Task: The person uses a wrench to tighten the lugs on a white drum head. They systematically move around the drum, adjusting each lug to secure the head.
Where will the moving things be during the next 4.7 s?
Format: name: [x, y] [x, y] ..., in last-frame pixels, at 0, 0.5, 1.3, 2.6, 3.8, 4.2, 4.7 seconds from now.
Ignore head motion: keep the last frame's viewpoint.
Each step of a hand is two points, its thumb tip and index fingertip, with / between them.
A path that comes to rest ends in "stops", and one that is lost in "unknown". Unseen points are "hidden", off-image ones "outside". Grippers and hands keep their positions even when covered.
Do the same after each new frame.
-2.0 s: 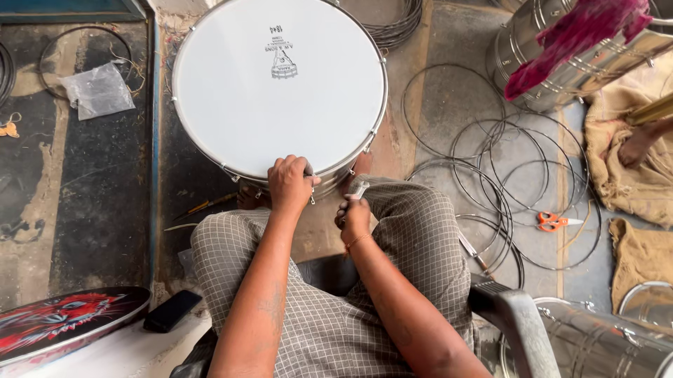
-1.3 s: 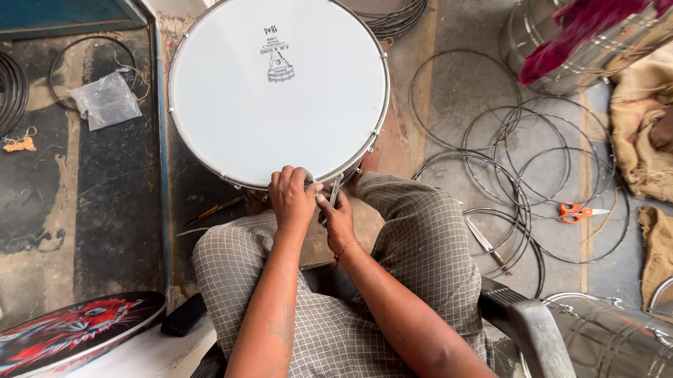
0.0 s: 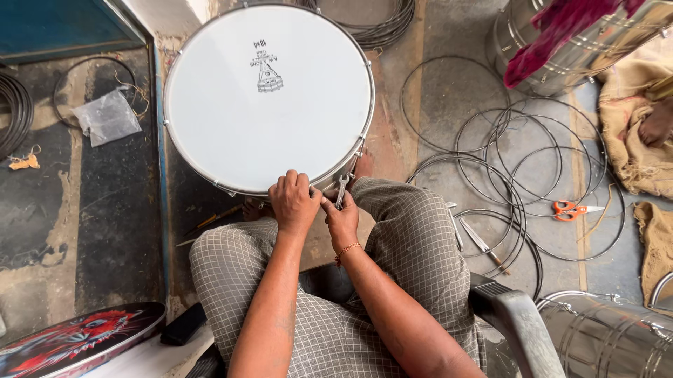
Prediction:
small steel wrench: [341, 192] [334, 201] [310, 127] [310, 117] [330, 197] [330, 199] [311, 207]
right hand: [322, 197]/[328, 196] [325, 204]/[325, 211] [311, 134]/[316, 130] [311, 126]/[318, 126] [318, 204]/[322, 209] [321, 205]/[322, 205] [315, 194]/[310, 203]

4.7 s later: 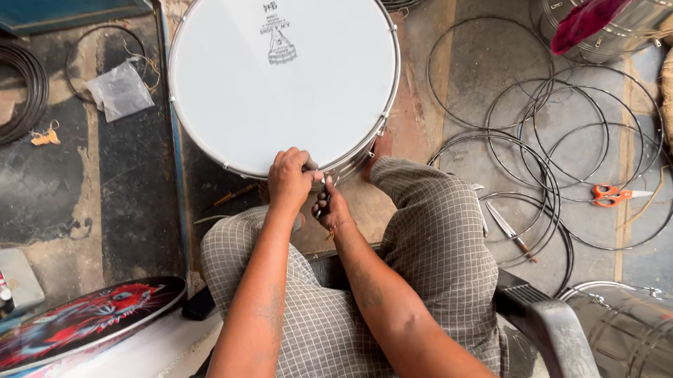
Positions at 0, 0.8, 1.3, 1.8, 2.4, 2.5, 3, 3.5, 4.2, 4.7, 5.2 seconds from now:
small steel wrench: [327, 193] [327, 186] [328, 185] [326, 187] [326, 186] [324, 187] [327, 186] [331, 193] [322, 194] [344, 181] [319, 195]
right hand: [331, 179]/[326, 189] [328, 175]/[323, 188] [327, 175]/[325, 187] [326, 179]/[324, 186] [326, 177]/[324, 187] [328, 178]/[325, 189] [325, 178]/[322, 186] [330, 188]/[324, 193] [305, 193]/[307, 191] [341, 184]/[344, 187] [310, 204]/[311, 200]

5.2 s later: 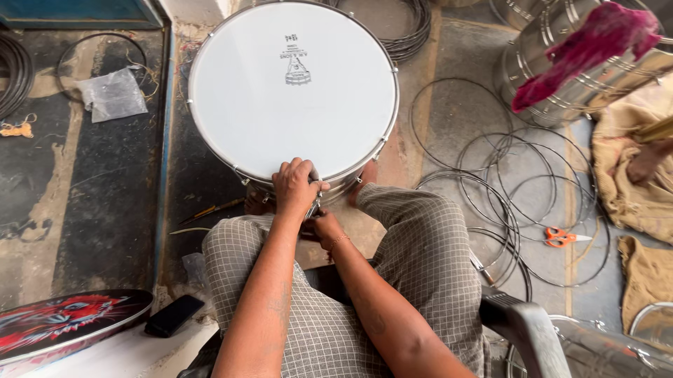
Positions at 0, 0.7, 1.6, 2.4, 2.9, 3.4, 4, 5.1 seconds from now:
small steel wrench: [313, 210] [349, 195] [338, 194] [316, 206] [329, 216] [317, 205] [319, 211] [316, 214]
right hand: [303, 218]/[304, 214] [342, 206]/[346, 208] [335, 202]/[339, 206] [307, 209]/[305, 204] [326, 230]/[324, 226] [303, 206]/[304, 202] [315, 222]/[316, 218] [312, 222]/[311, 221]

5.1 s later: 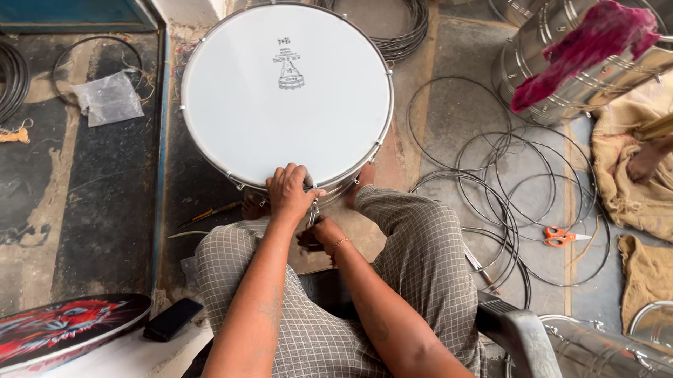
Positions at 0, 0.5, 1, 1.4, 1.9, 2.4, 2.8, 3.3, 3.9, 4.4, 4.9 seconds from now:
right hand: [307, 226]/[306, 225] [312, 212]/[314, 214] [310, 226]/[310, 223] [302, 209]/[300, 207] [316, 229]/[315, 224] [307, 210]/[305, 207] [323, 228]/[322, 224] [295, 205]/[293, 205] [320, 225]/[318, 225] [302, 206]/[301, 204] [318, 225]/[316, 226]

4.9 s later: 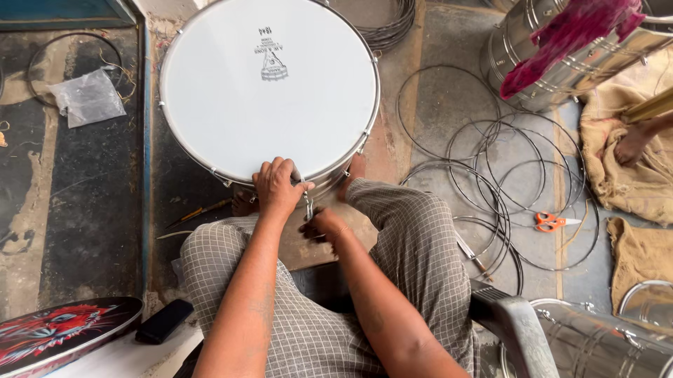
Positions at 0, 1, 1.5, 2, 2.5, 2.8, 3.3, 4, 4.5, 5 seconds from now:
small steel wrench: [309, 212] [319, 197] [300, 206] [300, 204] [317, 205] [300, 205] [341, 177] [301, 206] [320, 205] [301, 204]
right hand: [308, 219]/[306, 221] [317, 199]/[317, 197] [286, 206]/[284, 203] [290, 203]/[289, 202] [311, 214]/[313, 211] [288, 212]/[289, 206] [333, 189]/[332, 189] [290, 209]/[293, 201] [317, 212]/[317, 210] [285, 199]/[289, 195]

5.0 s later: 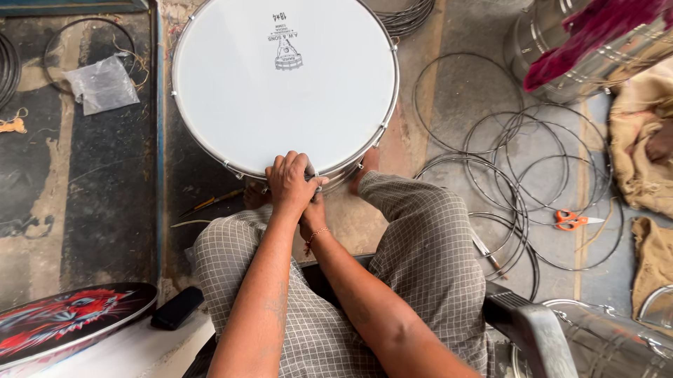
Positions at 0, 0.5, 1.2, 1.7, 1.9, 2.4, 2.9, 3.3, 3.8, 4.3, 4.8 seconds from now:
small steel wrench: [313, 198] [344, 192] [315, 198] [343, 200] [319, 208] [322, 197] [330, 207] [318, 197] [357, 174] [389, 163] [377, 162]
left hand: [327, 180]/[306, 172] [327, 181]/[307, 173] [328, 183]/[308, 175] [328, 182]/[307, 172] [328, 180]/[306, 170] [327, 177]/[306, 170] [328, 183]/[308, 175] [329, 182]/[308, 174] [329, 178]/[310, 168] [322, 184]/[305, 165] [325, 186]/[302, 138]
right hand: [297, 193]/[302, 189] [339, 200]/[342, 205] [298, 194]/[299, 193] [338, 205]/[339, 211] [314, 216]/[312, 215] [316, 195]/[316, 195] [324, 217]/[325, 218] [300, 200]/[301, 193] [349, 183]/[352, 186] [384, 170]/[382, 168] [373, 157]/[371, 152]

